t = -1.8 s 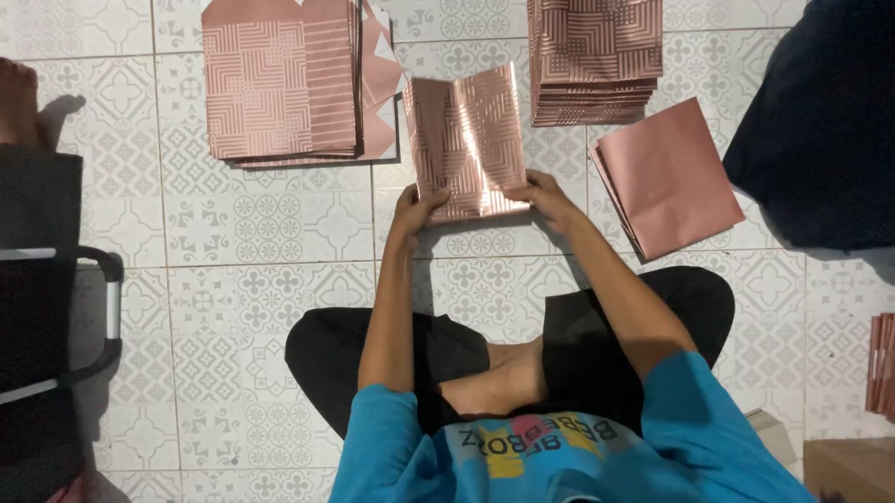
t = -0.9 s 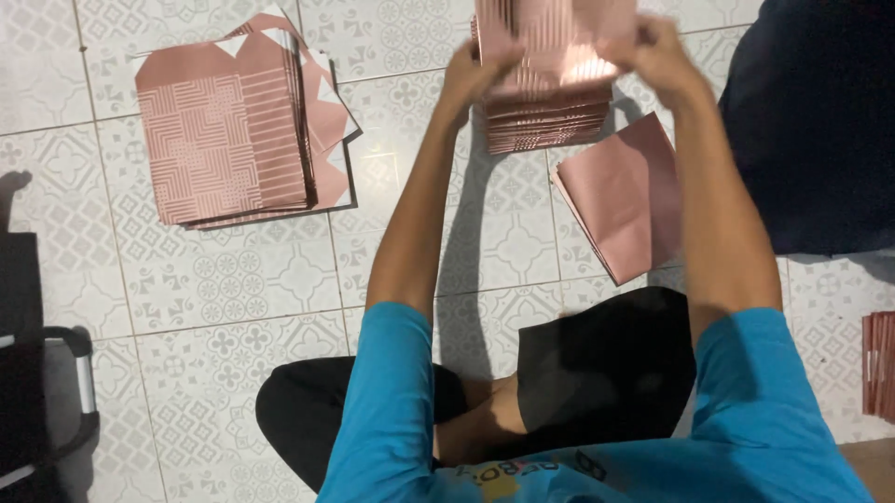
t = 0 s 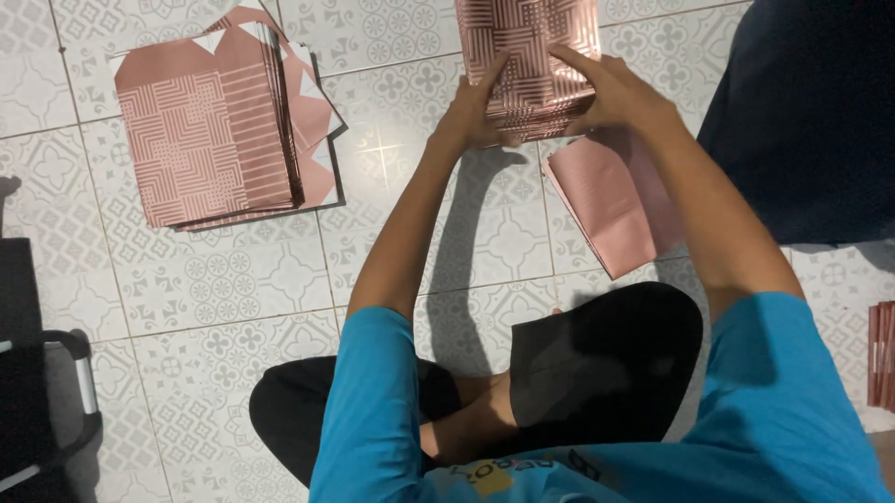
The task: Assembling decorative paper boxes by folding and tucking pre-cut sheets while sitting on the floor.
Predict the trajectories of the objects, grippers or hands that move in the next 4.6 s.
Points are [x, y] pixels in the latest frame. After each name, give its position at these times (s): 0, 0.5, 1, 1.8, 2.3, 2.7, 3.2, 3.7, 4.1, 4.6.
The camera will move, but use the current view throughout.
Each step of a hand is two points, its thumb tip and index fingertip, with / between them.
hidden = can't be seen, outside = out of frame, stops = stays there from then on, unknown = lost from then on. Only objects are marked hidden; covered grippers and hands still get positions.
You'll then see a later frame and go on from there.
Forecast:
folded rose-gold patterned paper bundle: [529, 59] [525, 60] [521, 57] [528, 36] [557, 27] [556, 27] [545, 40] [540, 45] [544, 46] [546, 62]
left hand: [509, 148]/[506, 49] [487, 135]/[500, 57] [488, 141]/[496, 64] [493, 80]/[458, 46] [474, 111]/[464, 84] [481, 102]/[475, 77] [511, 78]/[500, 87] [499, 77]/[481, 76] [508, 80]/[486, 78] [510, 91]/[489, 81]
right hand: [579, 140]/[552, 48] [587, 119]/[549, 56] [588, 123]/[545, 62] [579, 63]/[574, 37] [581, 50]/[585, 32] [618, 24]/outside [602, 63]/[607, 72] [600, 68]/[597, 68] [602, 64]/[603, 73] [599, 81]/[599, 87]

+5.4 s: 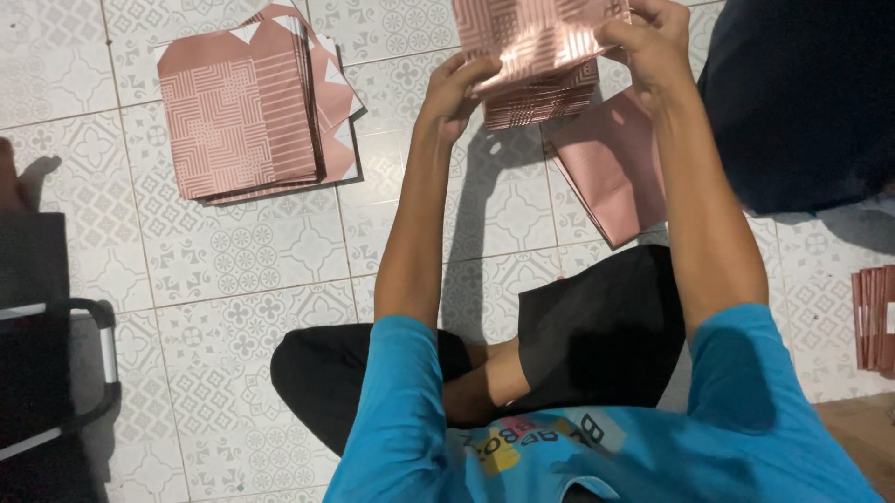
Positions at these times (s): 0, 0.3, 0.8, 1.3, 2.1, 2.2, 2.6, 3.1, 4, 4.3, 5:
folded rose-gold patterned paper bundle: [541, 31] [490, 63] [447, 199] [475, 242] [514, 106] [513, 83] [557, 0] [527, 38] [523, 46] [522, 45] [528, 29]
left hand: [493, 66]/[489, 53] [458, 134]/[437, 92] [445, 248]/[422, 231] [417, 282]/[418, 228] [412, 161]/[376, 130] [448, 130]/[468, 111] outside [495, 62]/[470, 29] [502, 125]/[482, 31] [506, 132]/[483, 30] [498, 30]/[446, 21]
right hand: [606, 34]/[607, 4] [566, 98]/[584, 46] [502, 240]/[505, 214] [525, 215]/[512, 74] [584, 110]/[584, 101] [575, 84]/[593, 74] outside [544, 76]/[588, 65] [568, 120]/[559, 24] [566, 121]/[557, 19] [567, 41]/outside

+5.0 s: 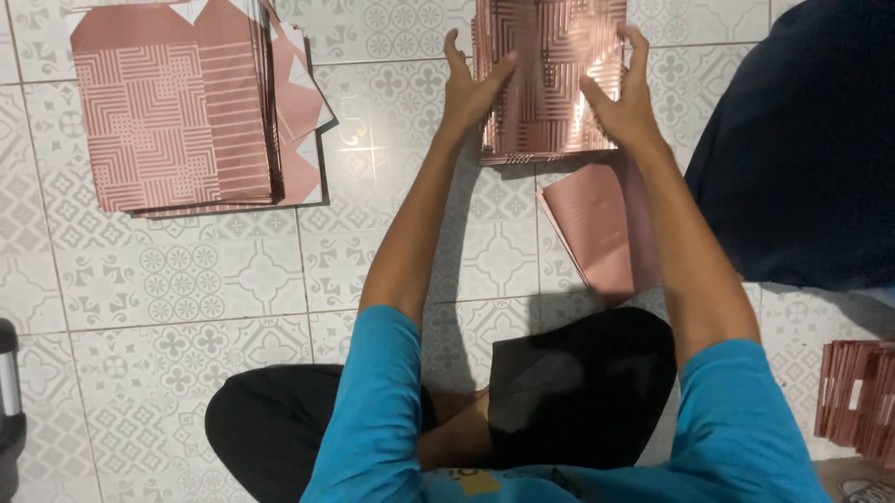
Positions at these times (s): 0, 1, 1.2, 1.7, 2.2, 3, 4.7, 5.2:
pre-cut rose-gold patterned sheet: [171, 106] [171, 106] [171, 106] [171, 106] [171, 106] [167, 127] [143, 137] hidden
stack of flat pre-cut rose-gold sheets: [193, 112] [193, 112] [193, 112] [193, 112] [193, 112] [193, 112] [170, 178] [157, 169]
left hand: [514, 61]/[449, 30] [461, 85]/[474, 68] [467, 113]/[468, 89] [241, 196]/[231, 180] [235, 190]/[211, 163] [233, 183]/[210, 164] [241, 196]/[224, 191] [248, 186]/[233, 184]
right hand: [589, 85]/[621, 26] [644, 61]/[668, 39] [652, 58]/[696, 25] [356, 172]/[351, 156] [265, 194]/[265, 179] [243, 177]/[238, 156] [187, 123]/[148, 111] unknown

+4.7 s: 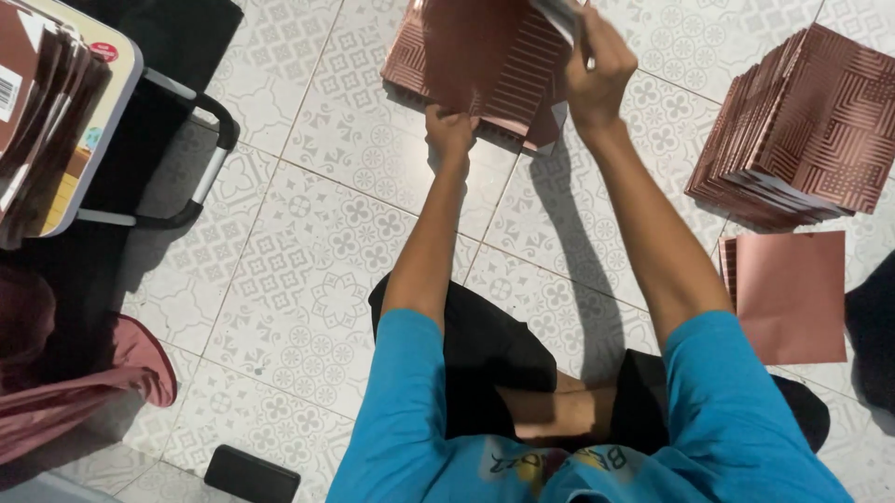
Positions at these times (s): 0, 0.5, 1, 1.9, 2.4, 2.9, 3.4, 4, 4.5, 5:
pre-cut rose-gold patterned sheet: [557, 14] hidden hidden [530, 5] outside [531, 26] [561, 78] [592, 227] [603, 272] [619, 227]
stack of flat pre-cut rose-gold sheets: [478, 67] [484, 55] [492, 63] [501, 65] [501, 68] [521, 173] stops
left hand: [464, 120]/[448, 111] [470, 116]/[453, 110] [481, 109]/[428, 96] outside outside [448, 32]/[449, 14] [461, 77]/[467, 74] [530, 257]/[521, 227] [526, 257]/[539, 226] [565, 261]/[529, 242]

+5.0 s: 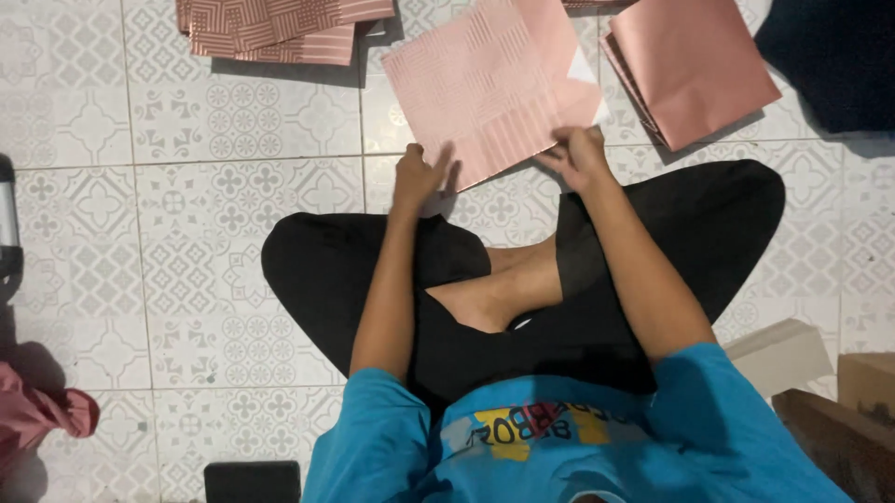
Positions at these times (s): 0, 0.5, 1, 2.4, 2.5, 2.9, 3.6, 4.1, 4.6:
pre-cut rose-gold patterned sheet: [489, 87] [466, 90] [466, 101] [469, 112] [470, 110] [477, 110] [470, 103] [473, 86] [490, 80]
left hand: [449, 146]/[416, 146] [419, 156]/[402, 133] [412, 144]/[394, 127] [413, 136]/[410, 127] [413, 140]/[408, 130] [403, 133]/[410, 137] [387, 121]/[403, 132] [409, 128]/[395, 122] [405, 121]/[405, 120]
right hand: [561, 130]/[566, 125] [546, 110]/[568, 98] [551, 114]/[557, 100] [556, 101]/[546, 96] [558, 101]/[555, 108] [570, 91]/[574, 106] [561, 92]/[574, 117] [554, 91]/[562, 74] [549, 100]/[553, 90]

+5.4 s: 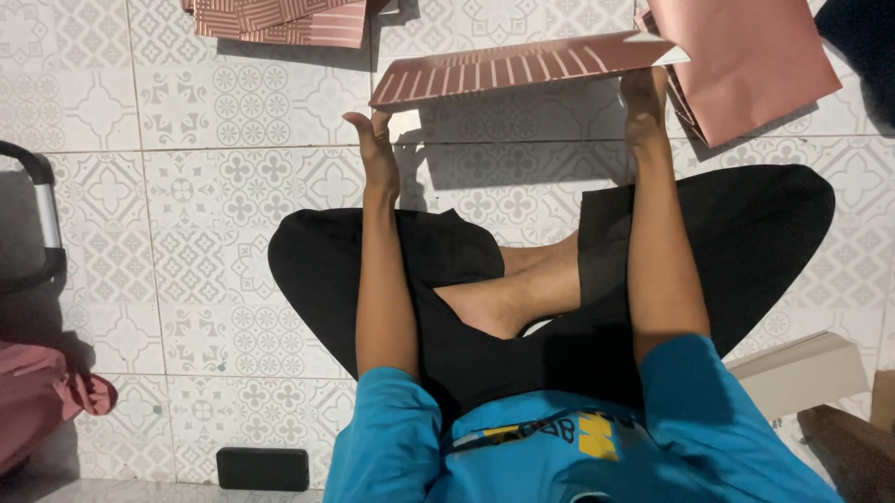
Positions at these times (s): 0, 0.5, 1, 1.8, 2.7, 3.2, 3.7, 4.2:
pre-cut rose-gold patterned sheet: [520, 70] [517, 77] [513, 71] [505, 69] [500, 69] [510, 68] [510, 75] [508, 77]
left hand: [350, 126]/[397, 85] [420, 127]/[414, 120] [446, 136]/[410, 99] [471, 148]/[476, 111] [467, 138]/[478, 111] [481, 132]/[486, 112] [481, 142]/[485, 113] [487, 142]/[493, 122]
right hand: [631, 73]/[612, 73] [604, 98]/[614, 97] [599, 65]/[638, 33] [508, 137]/[507, 114] [508, 133]/[502, 118] [517, 127]/[519, 109] stops

